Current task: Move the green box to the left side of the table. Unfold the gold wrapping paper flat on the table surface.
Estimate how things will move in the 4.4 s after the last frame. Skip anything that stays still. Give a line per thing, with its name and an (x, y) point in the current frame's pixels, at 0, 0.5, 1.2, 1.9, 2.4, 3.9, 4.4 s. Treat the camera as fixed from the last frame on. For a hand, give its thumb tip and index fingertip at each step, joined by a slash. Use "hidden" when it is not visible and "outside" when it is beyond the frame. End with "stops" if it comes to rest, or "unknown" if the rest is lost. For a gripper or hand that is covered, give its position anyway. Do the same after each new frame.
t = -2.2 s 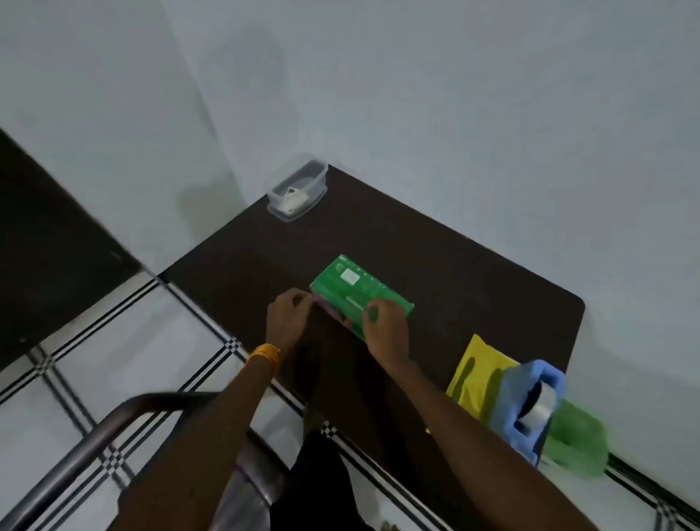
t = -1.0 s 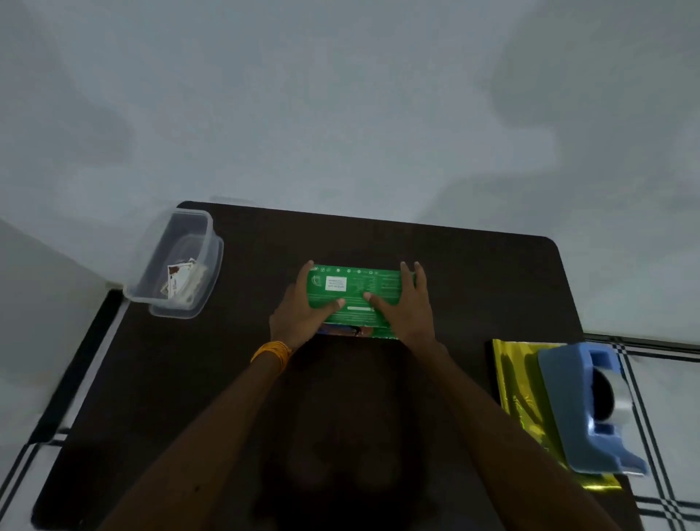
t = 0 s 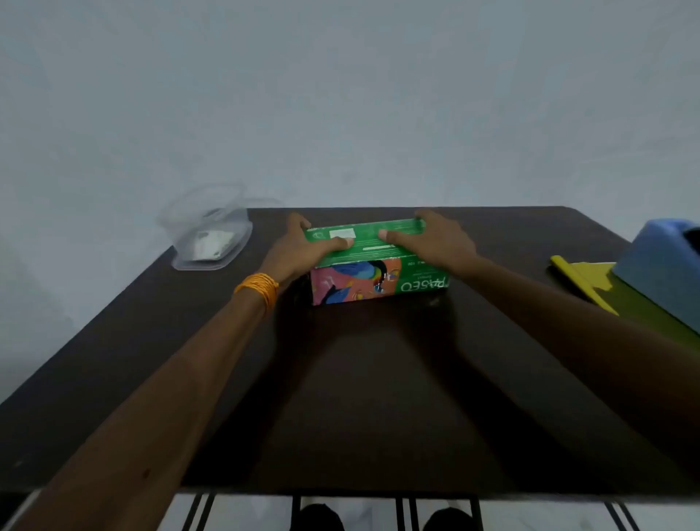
green tissue box: (372, 261) (241, 307) (174, 325) (138, 325) stops
gold foil wrapping paper: (618, 296) (618, 296) (618, 296) (631, 318) (622, 313) (473, 277) (429, 285)
blue tape dispenser: (667, 268) (667, 268) (667, 268) (680, 268) (679, 279) (590, 256) (626, 277)
left hand: (350, 238)/(311, 231) (182, 290)/(183, 308) (117, 281)/(111, 263) (634, 304)/(607, 293) (638, 316)/(601, 291) (536, 325)/(519, 304) (365, 263)/(349, 261)
right hand: (381, 229)/(418, 216) (243, 293)/(260, 287) (220, 283)/(258, 279) outside outside (628, 273)/(638, 255) (473, 280)/(486, 286)

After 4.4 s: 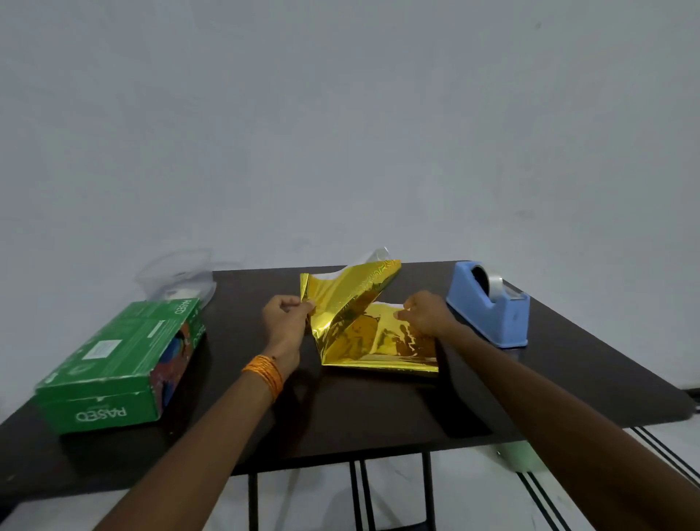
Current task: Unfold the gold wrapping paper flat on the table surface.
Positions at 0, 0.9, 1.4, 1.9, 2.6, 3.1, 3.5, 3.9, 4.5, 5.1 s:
green tissue box: (126, 359) (126, 359) (126, 359) (126, 359) (126, 359) (126, 359) (126, 359) (126, 359) (126, 359) (189, 326)
gold foil wrapping paper: (366, 323) (356, 312) (339, 317) (343, 368) (342, 415) (341, 399) (332, 377) (339, 373) stops
left hand: (312, 303)/(300, 303) (261, 297)/(268, 307) (254, 287)/(269, 309) (253, 338)/(250, 329) (269, 322)/(267, 315) (272, 314)/(272, 301) (270, 304)/(266, 291) (297, 309)/(285, 312) (235, 300)/(215, 288) (195, 324)/(163, 294)
right hand: (395, 313)/(406, 318) (391, 268)/(389, 268) (396, 299)/(397, 285) (360, 304)/(361, 319) (357, 328)/(368, 319) (357, 310)/(373, 313) (352, 300)/(378, 308) (357, 295)/(373, 300) (328, 300)/(342, 289) (257, 284)/(271, 290)

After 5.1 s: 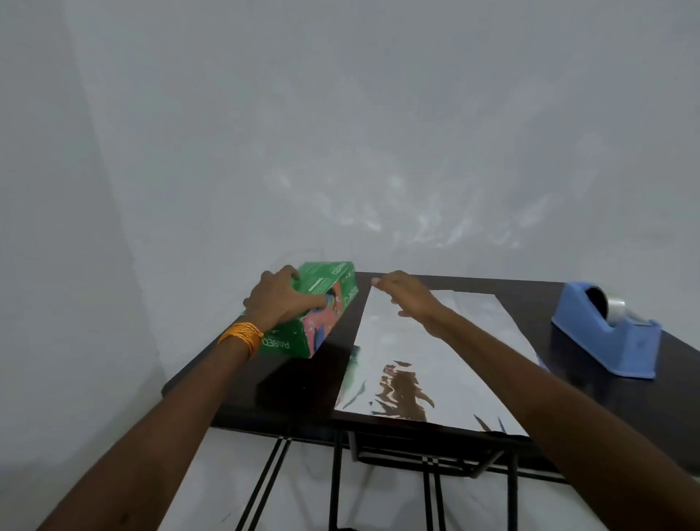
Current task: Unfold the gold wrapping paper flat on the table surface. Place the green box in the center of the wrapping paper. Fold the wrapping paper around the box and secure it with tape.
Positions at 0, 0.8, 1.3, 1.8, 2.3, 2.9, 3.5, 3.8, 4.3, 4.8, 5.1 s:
green tissue box: (317, 307) (442, 290) (440, 303) (442, 305) (442, 305) (442, 305) (442, 305) (454, 309) (445, 308) (444, 320) (445, 321)
gold foil wrapping paper: (432, 367) (432, 367) (432, 367) (432, 367) (441, 372) (443, 359) (446, 358) (444, 364) (447, 366) stops
left hand: (327, 304)/(300, 279) (423, 300)/(416, 288) (423, 304)/(414, 294) (378, 269)/(380, 287) (386, 291)/(373, 289) (380, 285)/(379, 274) (385, 262)/(394, 263) (452, 311)/(439, 275) (434, 317)/(431, 291) stops
right hand: (373, 278)/(381, 286) (484, 279)/(490, 290) (479, 292)/(483, 308) (501, 284)/(499, 307) (478, 300)/(478, 296) (488, 287)/(487, 283) (498, 294)/(495, 291) (504, 296)/(494, 292) (449, 314)/(457, 297) (450, 316)/(456, 299) (452, 321)/(456, 298)

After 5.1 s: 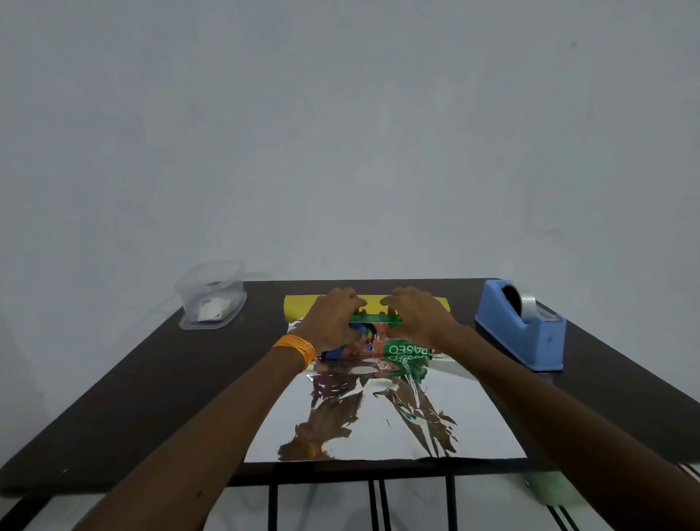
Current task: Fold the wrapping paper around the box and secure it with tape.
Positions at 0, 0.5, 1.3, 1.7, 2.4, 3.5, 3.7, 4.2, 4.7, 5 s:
gold foil wrapping paper: (377, 394) (375, 379) (377, 380) (375, 378) (377, 382) (378, 380) (385, 377) (379, 374) stops
left hand: (362, 330)/(363, 300) (360, 315)/(359, 304) (357, 322)/(361, 308) (354, 324)/(359, 316) (373, 323)/(375, 313) (375, 317)/(382, 309) (376, 317)/(383, 309) (376, 315)/(380, 306) stops
right hand: (381, 333)/(385, 307) (380, 318)/(381, 303) (395, 321)/(390, 310) (396, 322)/(392, 317) (403, 323)/(402, 322) (396, 317)/(395, 311) (426, 306)/(442, 301) (428, 303)/(441, 311) (425, 304)/(429, 309) (420, 308)/(438, 308)

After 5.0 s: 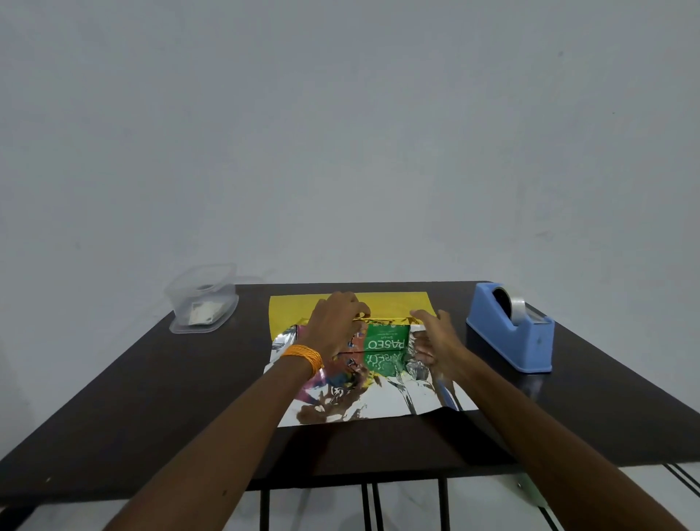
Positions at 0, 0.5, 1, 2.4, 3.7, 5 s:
gold foil wrapping paper: (367, 377) (361, 374) (355, 370) (347, 361) (351, 362) (352, 363)
left hand: (364, 320)/(369, 308) (363, 321)/(367, 309) (349, 315)/(352, 305) (313, 322)/(317, 313) (333, 319)/(332, 308) (300, 324)/(301, 317)
right hand: (411, 311)/(430, 311) (371, 320)/(370, 313) (344, 365)/(346, 361) (364, 315)/(360, 311) (365, 318)/(364, 313) (370, 320)/(370, 313)

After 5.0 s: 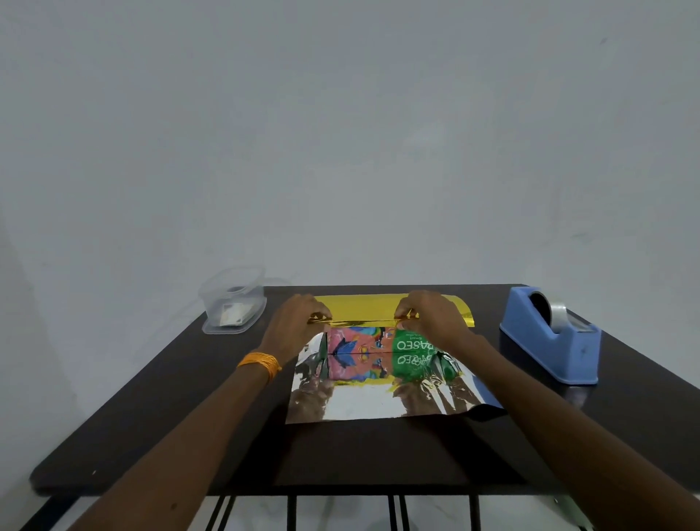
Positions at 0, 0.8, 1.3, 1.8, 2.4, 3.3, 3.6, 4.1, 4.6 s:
left hand: (328, 327)/(329, 320) (383, 324)/(390, 317) (387, 322)/(389, 314) (371, 328)/(376, 304) (356, 330)/(344, 326) (356, 327)/(351, 318) (353, 326)/(351, 318) (338, 332)/(342, 313) (341, 321)/(340, 301)
right hand: (398, 325)/(398, 318) (413, 347)/(408, 330) (397, 359)/(395, 363) (396, 362)/(392, 350) (396, 361)/(395, 354) (401, 358)/(399, 345) (404, 314)/(404, 317) (391, 322)/(390, 314) (391, 321)/(390, 314)

